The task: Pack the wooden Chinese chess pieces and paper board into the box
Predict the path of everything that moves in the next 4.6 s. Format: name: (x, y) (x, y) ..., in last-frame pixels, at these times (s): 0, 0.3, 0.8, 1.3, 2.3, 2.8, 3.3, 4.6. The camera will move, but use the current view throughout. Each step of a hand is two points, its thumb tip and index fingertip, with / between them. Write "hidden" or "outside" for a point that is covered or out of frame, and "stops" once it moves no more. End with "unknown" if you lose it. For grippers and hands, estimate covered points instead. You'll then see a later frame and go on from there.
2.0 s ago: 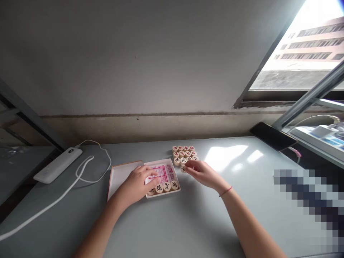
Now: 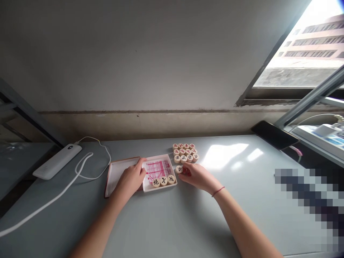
wooden chess piece, black cannon: (156, 182) (156, 182) (156, 183) (158, 179) (185, 168) (184, 170) hidden hidden
wooden chess piece, black cannon: hidden hidden hidden hidden (165, 170) (186, 163) stops
left hand: (142, 169)/(146, 162) (143, 167)/(147, 163) (160, 186)/(158, 184) (158, 181)/(157, 180) (166, 175)/(166, 167) (169, 178)/(170, 168) (167, 178)/(171, 171) (168, 184)/(165, 183)
right hand: (181, 175)/(188, 176) (182, 171)/(188, 175) (174, 187)/(172, 178) (173, 184)/(171, 172) (185, 168)/(196, 174) (185, 167)/(196, 173) (184, 174)/(197, 176) (181, 184)/(189, 184)

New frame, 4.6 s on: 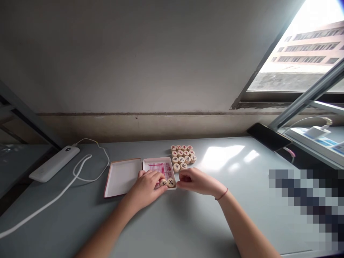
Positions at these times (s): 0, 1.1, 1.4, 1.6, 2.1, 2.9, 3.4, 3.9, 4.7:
wooden chess piece, black advisor: (164, 183) (191, 165) hidden hidden hidden hidden hidden hidden hidden
wooden chess piece, black advisor: hidden (162, 170) (168, 177) (187, 162) (190, 165) hidden hidden (190, 165) (190, 165)
wooden chess piece, black soldier: (171, 183) (171, 183) (171, 183) (171, 183) (171, 183) (171, 183) (188, 170) (198, 167) hidden
wooden chess piece, black character: hidden hidden hidden hidden hidden hidden (169, 183) (172, 185) (195, 166)
left hand: (166, 185)/(164, 185) (161, 174)/(163, 167) (171, 181)/(171, 173) (171, 183)/(171, 170) (170, 189)/(174, 176) (170, 188)/(175, 183) (171, 188)/(172, 177) (170, 184)/(171, 185) (145, 168)/(146, 161)
right hand: (179, 185)/(187, 185) (190, 163)/(202, 169) (172, 176)/(178, 182) (185, 163)/(190, 170) (190, 167)/(200, 173) (183, 181)/(190, 181) (187, 170)/(189, 175) (194, 166)/(201, 171) (196, 167)/(205, 174)

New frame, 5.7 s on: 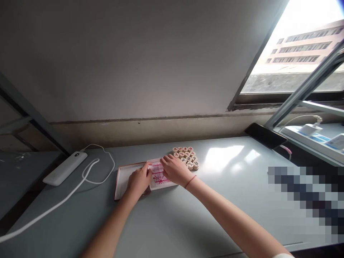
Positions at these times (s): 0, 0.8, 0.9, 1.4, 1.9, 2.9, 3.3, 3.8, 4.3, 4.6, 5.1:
folded paper board with red lines: (160, 174) (195, 185) (197, 188) (199, 180) (199, 180) (199, 180) (199, 180) (199, 180) (199, 180) (199, 180) (189, 179)
left hand: (149, 170)/(151, 167) (147, 170)/(148, 160) (147, 170)/(148, 160) (166, 203)/(161, 208) (162, 204)/(159, 209) (162, 203)/(159, 209) (164, 204)/(161, 208) (162, 203)/(160, 208) (162, 203)/(161, 208) (160, 203)/(160, 207) (163, 197)/(161, 203)
right hand: (166, 169)/(164, 167) (196, 176)/(195, 173) (199, 178)/(199, 175) (182, 192)/(183, 195) (172, 203)/(174, 206) (172, 202)/(175, 205) (172, 203)/(175, 207) (171, 204)/(174, 207) (170, 203)/(173, 205) (183, 193)/(184, 195) (195, 187)/(196, 190)

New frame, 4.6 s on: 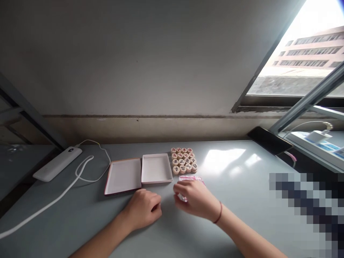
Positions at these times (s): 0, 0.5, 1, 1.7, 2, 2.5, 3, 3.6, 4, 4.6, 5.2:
white box tray: (156, 169) (156, 169) (158, 177) (158, 181) (161, 181) (161, 186) (161, 184) (162, 186) (163, 187) stops
folded paper board with red lines: (191, 180) (186, 184) (159, 170) (154, 182) (157, 182) (159, 187) (164, 185) (164, 186) (163, 192) stops
wooden chess piece, red character: (174, 150) (174, 150) (174, 150) (174, 150) (173, 151) (171, 152) (173, 167) (168, 170) (159, 174) (152, 174) hidden
wooden chess piece, red character: hidden hidden hidden hidden hidden hidden (174, 170) (169, 174) (167, 172) (165, 176) (152, 178)
left hand: (154, 206)/(153, 211) (157, 200)/(155, 207) (149, 193)/(155, 193) (151, 198)/(154, 200) (152, 199)/(153, 198) (153, 198)/(154, 192) (172, 208)/(172, 192) (168, 211)/(170, 193) (166, 192)/(163, 180) (151, 176)/(152, 176) (146, 180)/(152, 170)
right hand: (179, 198)/(180, 199) (191, 191)/(193, 194) (166, 177)/(165, 178) (158, 189)/(156, 187) (167, 156)/(166, 152) (171, 151)/(170, 149) (170, 166)/(171, 165) (168, 173)/(166, 171) (166, 173)/(166, 171) (165, 175)/(164, 173) (154, 180)/(148, 176)

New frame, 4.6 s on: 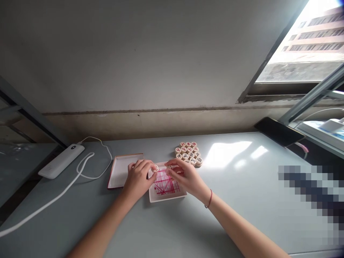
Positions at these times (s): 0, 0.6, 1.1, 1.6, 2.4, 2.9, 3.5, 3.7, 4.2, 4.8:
wooden chess piece, red character: (168, 171) (155, 173) (153, 171) hidden hidden hidden hidden hidden hidden hidden
wooden chess piece, red character: hidden hidden (181, 146) (183, 144) (170, 158) (165, 168) (162, 170) (161, 171) hidden hidden
wooden chess piece, red character: hidden hidden hidden hidden (172, 161) (172, 166) (170, 169) (172, 168) (160, 172) (159, 170)
left hand: (154, 171)/(155, 171) (149, 175)/(154, 165) (152, 176)/(154, 166) (153, 172)/(155, 169) (165, 169)/(167, 156) (162, 170)/(167, 169) (160, 173)/(162, 176) (160, 174)/(161, 172) (158, 175)/(157, 170) (161, 174)/(159, 171)
right hand: (168, 170)/(166, 168) (157, 174)/(151, 171) (159, 174)/(154, 173) (182, 143)/(181, 140) (168, 157)/(168, 153) (170, 167)/(169, 165) (169, 170)/(167, 168) (171, 172)/(167, 168) (165, 176)/(159, 173) (177, 155)/(175, 154)

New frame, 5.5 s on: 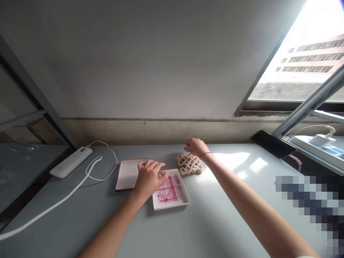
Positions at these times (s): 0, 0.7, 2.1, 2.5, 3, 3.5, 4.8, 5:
wooden chess piece, red character: (188, 148) (181, 166) hidden hidden hidden (171, 177) stops
wooden chess piece, red character: hidden (197, 152) hidden (193, 152) (179, 166) (183, 169) (176, 173) (176, 173)
left hand: (166, 172)/(165, 167) (170, 178)/(170, 178) (173, 180)/(172, 171) (174, 181)/(173, 168) (175, 173)/(178, 168) (174, 177)/(173, 174) (169, 177)/(164, 166) (168, 173)/(165, 160)
right hand: (186, 150)/(186, 149) (180, 164)/(181, 163) (192, 149)/(194, 148) (193, 150)/(193, 149) (180, 164)/(180, 163) (182, 173)/(177, 169) (177, 156)/(175, 157) (171, 157)/(171, 156)

